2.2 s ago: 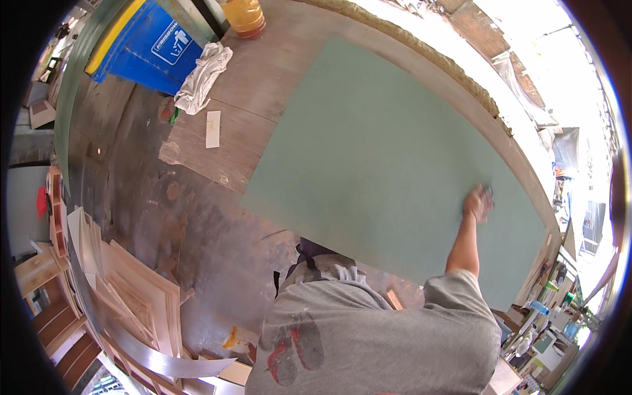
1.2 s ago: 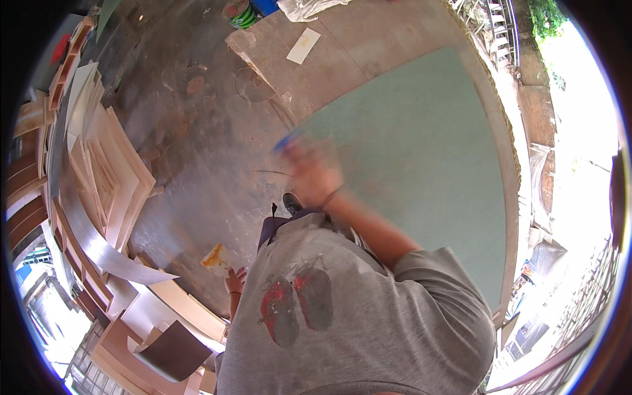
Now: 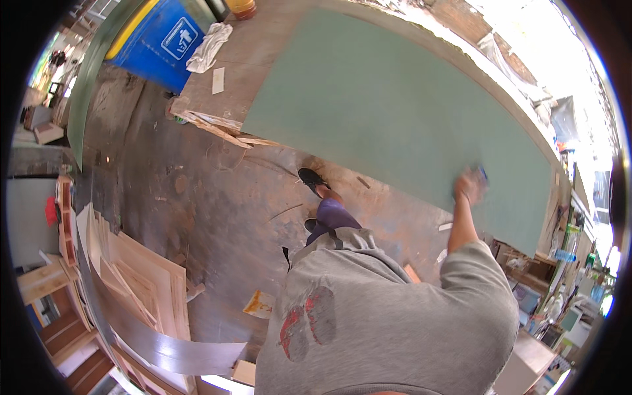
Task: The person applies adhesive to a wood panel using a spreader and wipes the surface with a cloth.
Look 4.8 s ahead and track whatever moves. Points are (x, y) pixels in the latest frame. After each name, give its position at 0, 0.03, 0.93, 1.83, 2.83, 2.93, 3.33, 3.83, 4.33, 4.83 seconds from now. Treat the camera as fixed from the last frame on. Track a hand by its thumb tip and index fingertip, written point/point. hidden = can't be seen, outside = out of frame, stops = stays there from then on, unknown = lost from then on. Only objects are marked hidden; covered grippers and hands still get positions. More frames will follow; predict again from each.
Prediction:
red and blue sanding block: (481, 176) (475, 161) (234, 80) (239, 52) stops
white glue spreader: (260, 304) (257, 301) (234, 278) (445, 211) (358, 309) (355, 307) (353, 326) (383, 317) (414, 307) (447, 302)
orange plastic glue bottle: (241, 8) (241, 8) (241, 8) (241, 8) outside outside outside (383, 19) (431, 21) (530, 109)
left hand: (260, 303)/(265, 302) (259, 304)/(264, 302) (236, 276)/(243, 265) (240, 9)/(229, 4) outside (299, 5)/outside (313, 11)/outside (360, 25)/(365, 7) (404, 33)/(399, 10) (504, 96)/(509, 71)
right hand: (468, 175)/(478, 173) (458, 162)/(468, 158) (240, 71)/(242, 75) (437, 207)/(438, 206) (356, 303)/(351, 304) (355, 302)/(351, 302) (355, 322)/(351, 323) (385, 314)/(379, 311) (423, 303)/(415, 302) (447, 300)/(441, 299)

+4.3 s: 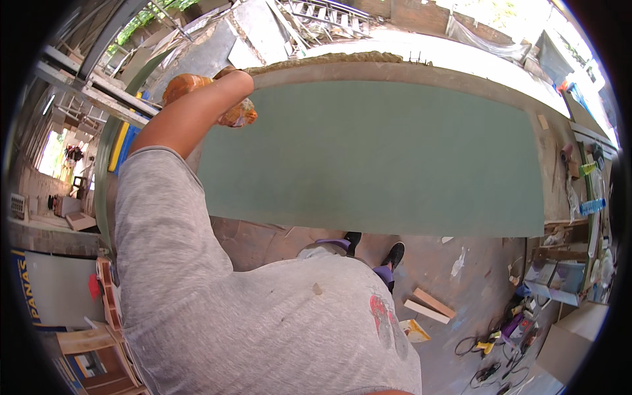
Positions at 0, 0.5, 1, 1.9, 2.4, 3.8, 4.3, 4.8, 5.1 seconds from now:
white glue spreader: (414, 331) (455, 316) (467, 313) (500, 229) (360, 142) (394, 161) (370, 160) (393, 165) (408, 151)
orange plastic glue bottle: (212, 99) (340, 75) (378, 71) (210, 121) (161, 143) (157, 120) (163, 124) stops
large green laminate sheet: (375, 156) (375, 156) (375, 156) (375, 156) (375, 156) (375, 156) (375, 156) (375, 156) (320, 157)
left hand: (225, 109)/(227, 88) (335, 85)/(336, 54) (363, 79)/(361, 53) (206, 131)/(197, 114) (164, 150)/(158, 139) (168, 119)/(159, 124) (181, 123)/(165, 130) (201, 149)/(181, 145) (222, 170)/(207, 165)
right hand: (422, 324)/(417, 325) (453, 314)/(448, 315) (466, 312)/(461, 314) (495, 236)/(506, 234) (361, 158)/(366, 148) (396, 169)/(405, 165) (369, 166)/(382, 160) (399, 168)/(408, 163) (412, 141)/(422, 135)

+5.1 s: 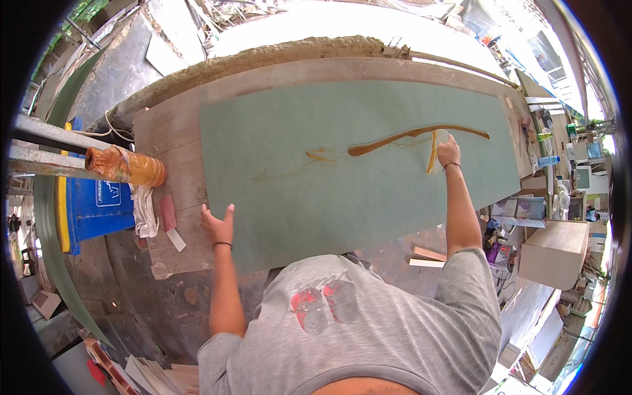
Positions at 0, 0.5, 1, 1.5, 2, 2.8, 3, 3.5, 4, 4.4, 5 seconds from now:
white glue spreader: (436, 150) (408, 139) (279, 114) (166, 151) (298, 138) (328, 147) (244, 179) (236, 179) (296, 176) (209, 253) (286, 158)
large green laminate sheet: (355, 166) (352, 163) (351, 167) (348, 145) (350, 160) (346, 154) (346, 154) (353, 154) (356, 155) (344, 150) (348, 148)
left hand: (232, 207)/(203, 205) (216, 212)/(209, 198) (221, 209)/(214, 195) (222, 205)/(212, 192) (227, 245)/(224, 224) (247, 269)/(243, 254) (250, 268)/(248, 255) (234, 269)/(237, 256) (245, 262)/(256, 248) (251, 259)/(262, 246) (261, 271)/(262, 259)
right hand: (442, 143)/(444, 135) (404, 122)/(405, 120) (271, 102)/(274, 99) (174, 155)/(176, 149) (292, 132)/(291, 125) (322, 142)/(318, 131) (241, 178)/(242, 173) (252, 188)/(243, 176) (294, 176)/(289, 164) (229, 262)/(215, 251) (304, 167)/(290, 152)

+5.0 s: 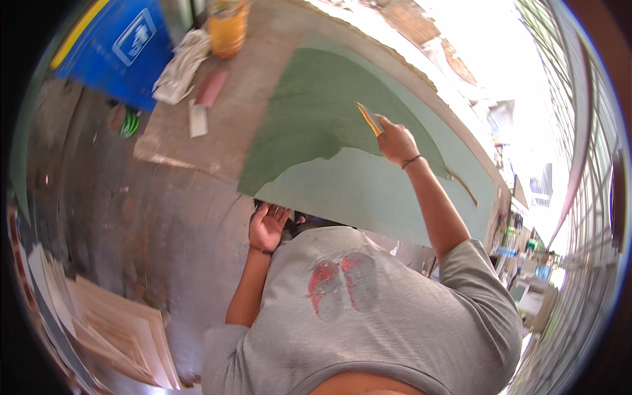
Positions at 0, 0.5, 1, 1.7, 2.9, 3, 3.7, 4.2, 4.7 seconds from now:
white glue spreader: (370, 119) (454, 180) (407, 139) (238, 226) (380, 145) (338, 167) (398, 146) (360, 212) (367, 184)
large green laminate sheet: (375, 150) (370, 167) (356, 153) (362, 135) stops
left hand: (265, 208)/(271, 197) (315, 211)/(314, 209) (330, 219)/(333, 219) (273, 257)/(273, 255) (288, 290)/(289, 289) (293, 291)/(294, 291) (317, 281)/(317, 281) (327, 283)/(329, 282) (326, 283)/(331, 280)
right hand: (382, 136)/(375, 118) (458, 181)/(460, 171) (409, 144)/(406, 130) (265, 229)/(245, 217) (391, 158)/(381, 144) (354, 182)/(343, 172) (403, 158)/(395, 144) (387, 214)/(371, 204) (381, 194)/(371, 186)

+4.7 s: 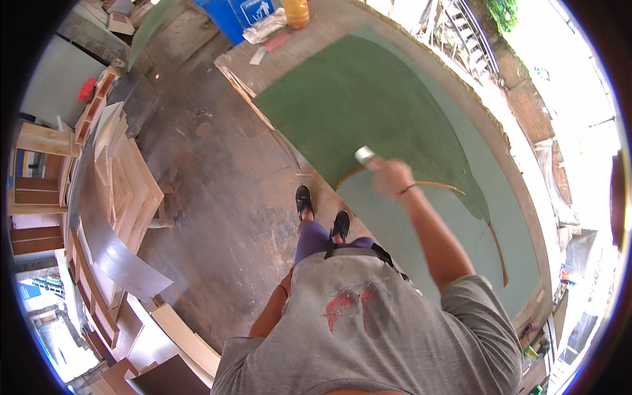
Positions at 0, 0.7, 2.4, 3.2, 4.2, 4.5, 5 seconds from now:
white glue spreader: (368, 158) (466, 174) (404, 186) (441, 203) (396, 239) (423, 254) (451, 230)
left hand: (296, 261)/(306, 270) (294, 276)/(298, 282) (306, 302)/(308, 305) (299, 312)/(302, 313) (299, 310)/(299, 310) (308, 311)/(308, 309) (323, 339)/(321, 337)
right hand: (379, 176)/(374, 165) (467, 184)/(464, 170) (414, 206)/(406, 193) (444, 217)/(440, 205) (406, 258)/(397, 241) (439, 275)/(432, 258) (460, 247)/(454, 236)

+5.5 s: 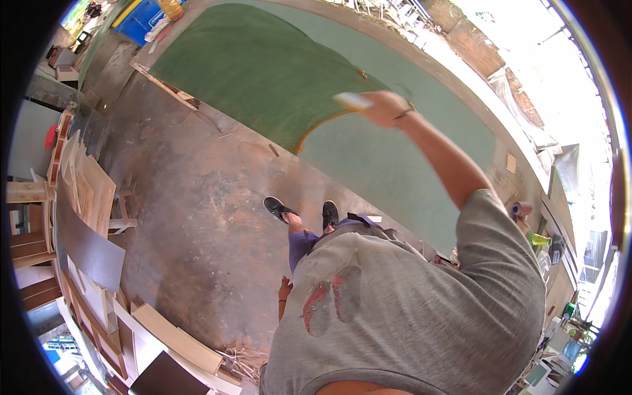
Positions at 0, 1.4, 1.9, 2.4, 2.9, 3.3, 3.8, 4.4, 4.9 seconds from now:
white glue spreader: (353, 101) (288, 208) (377, 131) (412, 132) (327, 219) (453, 146) (367, 229) (373, 260) (431, 221)
left hand: (282, 276)/(284, 278) (276, 255)/(278, 254) (308, 307)/(314, 309) (293, 314)/(297, 312) (316, 316)/(317, 316) (340, 323)/(341, 323) (339, 302)/(338, 299) (358, 301)/(357, 300) (374, 280)/(373, 276)
right hand: (367, 115)/(356, 106) (322, 192)/(306, 187) (387, 142)/(378, 133) (415, 144)/(412, 134) (356, 214)/(340, 207) (452, 151)/(444, 143) (398, 227)/(380, 220) (399, 254)/(384, 249) (442, 218)/(431, 212)

